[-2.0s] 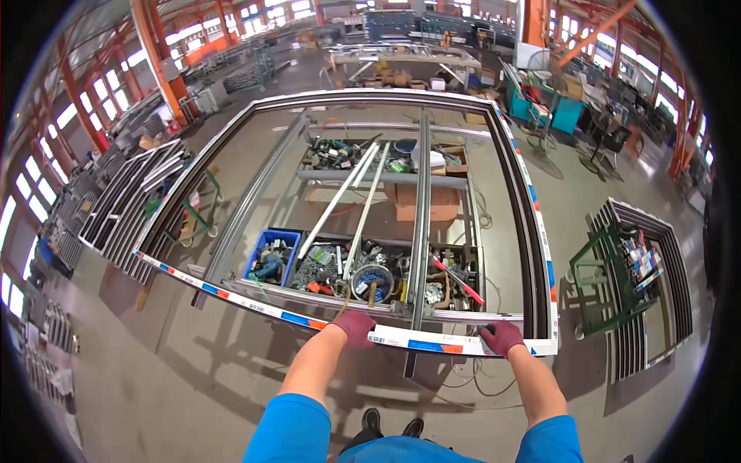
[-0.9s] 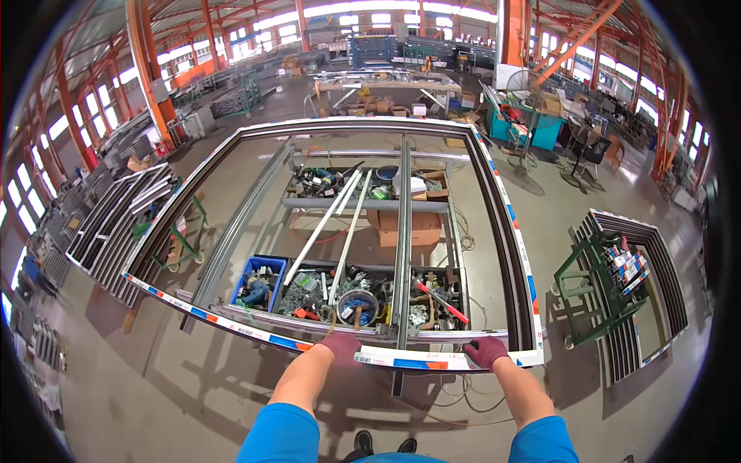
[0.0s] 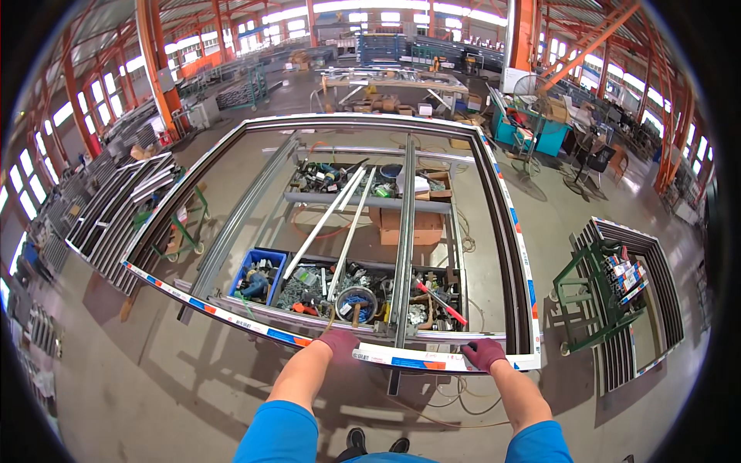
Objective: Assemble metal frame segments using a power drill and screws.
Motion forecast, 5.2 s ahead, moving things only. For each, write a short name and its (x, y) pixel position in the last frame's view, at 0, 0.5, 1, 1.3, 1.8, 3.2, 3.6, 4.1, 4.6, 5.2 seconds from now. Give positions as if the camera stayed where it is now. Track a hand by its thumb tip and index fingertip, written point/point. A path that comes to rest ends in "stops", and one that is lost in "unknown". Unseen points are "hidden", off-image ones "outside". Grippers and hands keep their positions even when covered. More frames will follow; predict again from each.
wooden-handled hammer: (355, 315) (355, 315) (355, 315) (355, 315) (355, 315) (355, 315) (355, 315) (355, 315) (355, 315) (362, 331)
left hand: (358, 363)/(355, 349) (358, 362)/(355, 349) (356, 363)/(353, 349) (363, 362)/(362, 348) (362, 362)/(359, 348) (357, 364)/(356, 353) (358, 364)/(355, 354) (361, 371)/(363, 350) (280, 332)/(280, 317) (319, 317)/(319, 304)
right hand: (464, 350)/(470, 348) (464, 350)/(470, 349) (463, 351)/(468, 349) (470, 349)/(476, 350) (468, 346)/(474, 345) (468, 349)/(473, 349) (468, 349)/(473, 355) (480, 353)/(484, 354) (440, 337)/(444, 327) (348, 323)/(354, 314)

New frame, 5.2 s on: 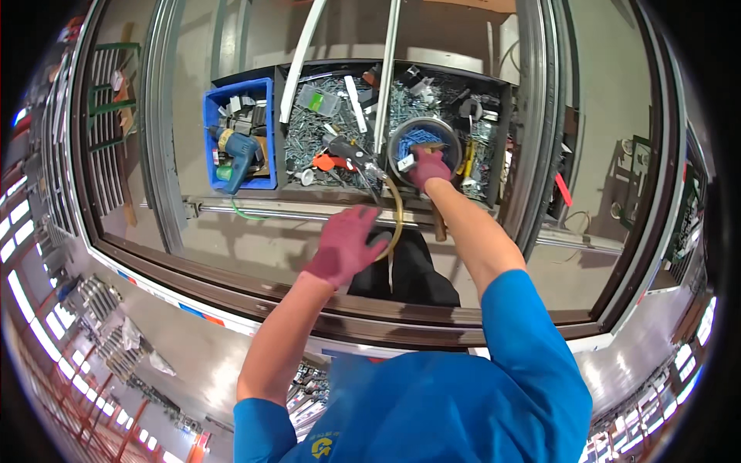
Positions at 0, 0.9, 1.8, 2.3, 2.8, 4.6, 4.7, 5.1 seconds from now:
steel bowl of blue screws: (423, 149) (423, 149) (436, 151) (492, 291) (529, 380) (684, 161) (679, 147) (695, 145)
wooden-handled hammer: (433, 189) (364, 150) (359, 148) (359, 148) (359, 148) hidden hidden hidden
left hand: (381, 241)/(374, 209) (298, 310)/(287, 288) (290, 297)/(283, 282) (293, 296)/(287, 279) (516, 381)/(532, 375) (683, 166)/(680, 164) (688, 159)/(684, 154) unknown
right hand: (410, 174)/(415, 150) (341, 136)/(348, 114) (459, 165)/(463, 170) (515, 337)/(507, 340) (524, 405)/(518, 406) (698, 184)/(693, 173) unknown

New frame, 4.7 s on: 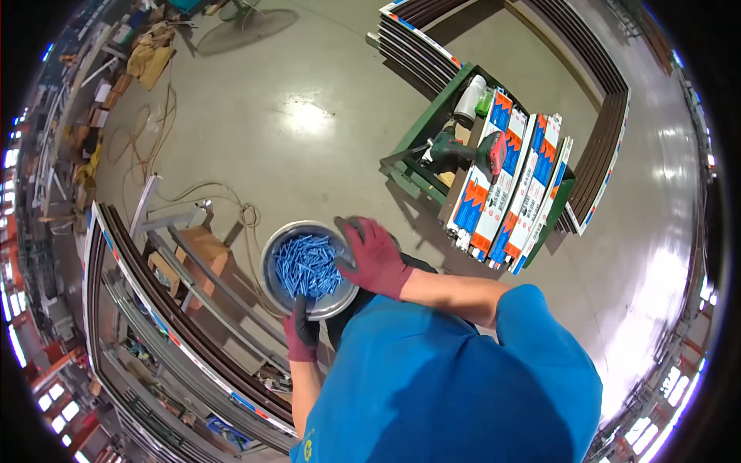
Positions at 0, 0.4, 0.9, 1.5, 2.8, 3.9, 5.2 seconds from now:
steel bowl of blue screws: (310, 271) (331, 181) (379, 148) (408, 131) (388, 116) (288, 88) (140, 84)
handful of blue screws: hidden hidden hidden (420, 112) (476, 104) (437, 120) hidden
left hand: (305, 304)/(304, 296) (300, 190)/(311, 198) (351, 133)/(359, 147) (382, 122)/(392, 115) (360, 112)/(370, 112) (266, 89)/(276, 94) (135, 81)/(140, 82)
right hand: (341, 266)/(336, 231) (320, 206)/(324, 147) (355, 164)/(374, 125) (402, 128)/(426, 115) (465, 107)/(477, 109) (466, 120)/(472, 119) (164, 24)/(169, 24)

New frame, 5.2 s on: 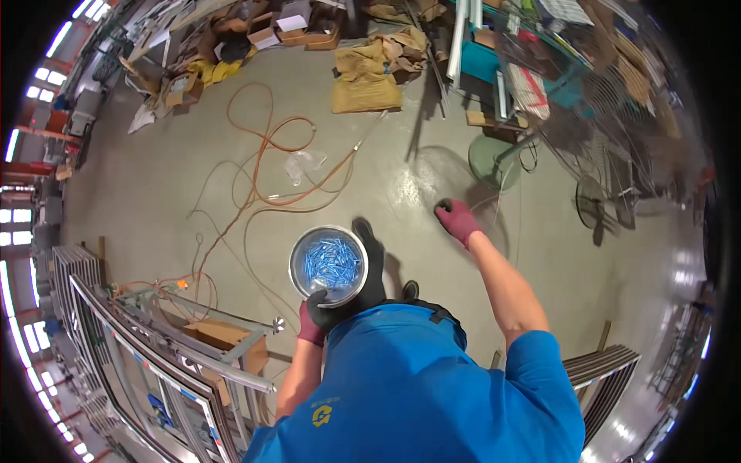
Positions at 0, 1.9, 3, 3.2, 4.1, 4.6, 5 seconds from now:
steel bowl of blue screws: (329, 266) (316, 64) (345, 64) (345, 72) (345, 73) stops
left hand: (327, 294)/(331, 285) (310, 69)/(311, 71) (336, 64)/(337, 66) (332, 71)/(334, 73) (331, 73)/(333, 75) (336, 75)/(337, 77) (332, 78)/(334, 81)
right hand: (441, 212)/(443, 211) (363, 91)/(368, 86) (349, 84)/(355, 85) (350, 87)/(355, 86) (355, 90)/(362, 89) (363, 84)/(371, 83) (355, 91)/(365, 90)

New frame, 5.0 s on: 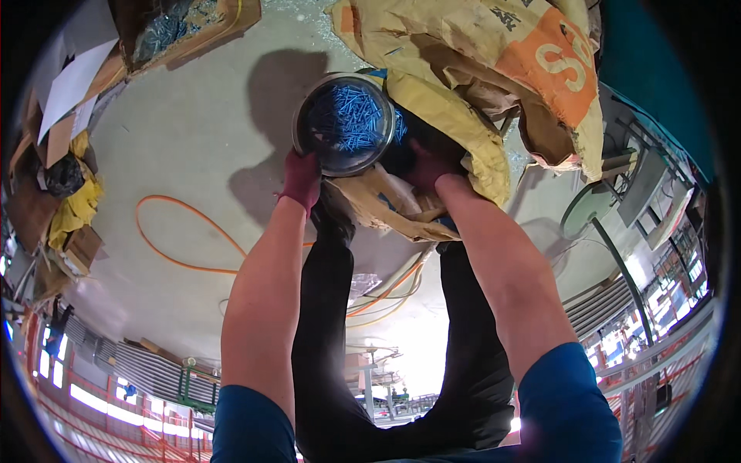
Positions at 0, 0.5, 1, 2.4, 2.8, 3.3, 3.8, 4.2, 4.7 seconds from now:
steel bowl of blue screws: (344, 124) (338, 129) (358, 124) (344, 130) (352, 129) (354, 128) (347, 130) (360, 126) (349, 129)
left hand: (312, 152)/(312, 140) (315, 149)/(312, 137) (329, 147)/(323, 135) (326, 156)/(322, 141) stops
right hand: (393, 177)/(403, 138) (398, 173)/(398, 149) (413, 173)/(411, 152) (427, 140)/(439, 121) (433, 138)/(442, 122) (436, 137)/(443, 122) (398, 155)/(407, 127) (408, 129)/(429, 111) (397, 137)/(407, 96)

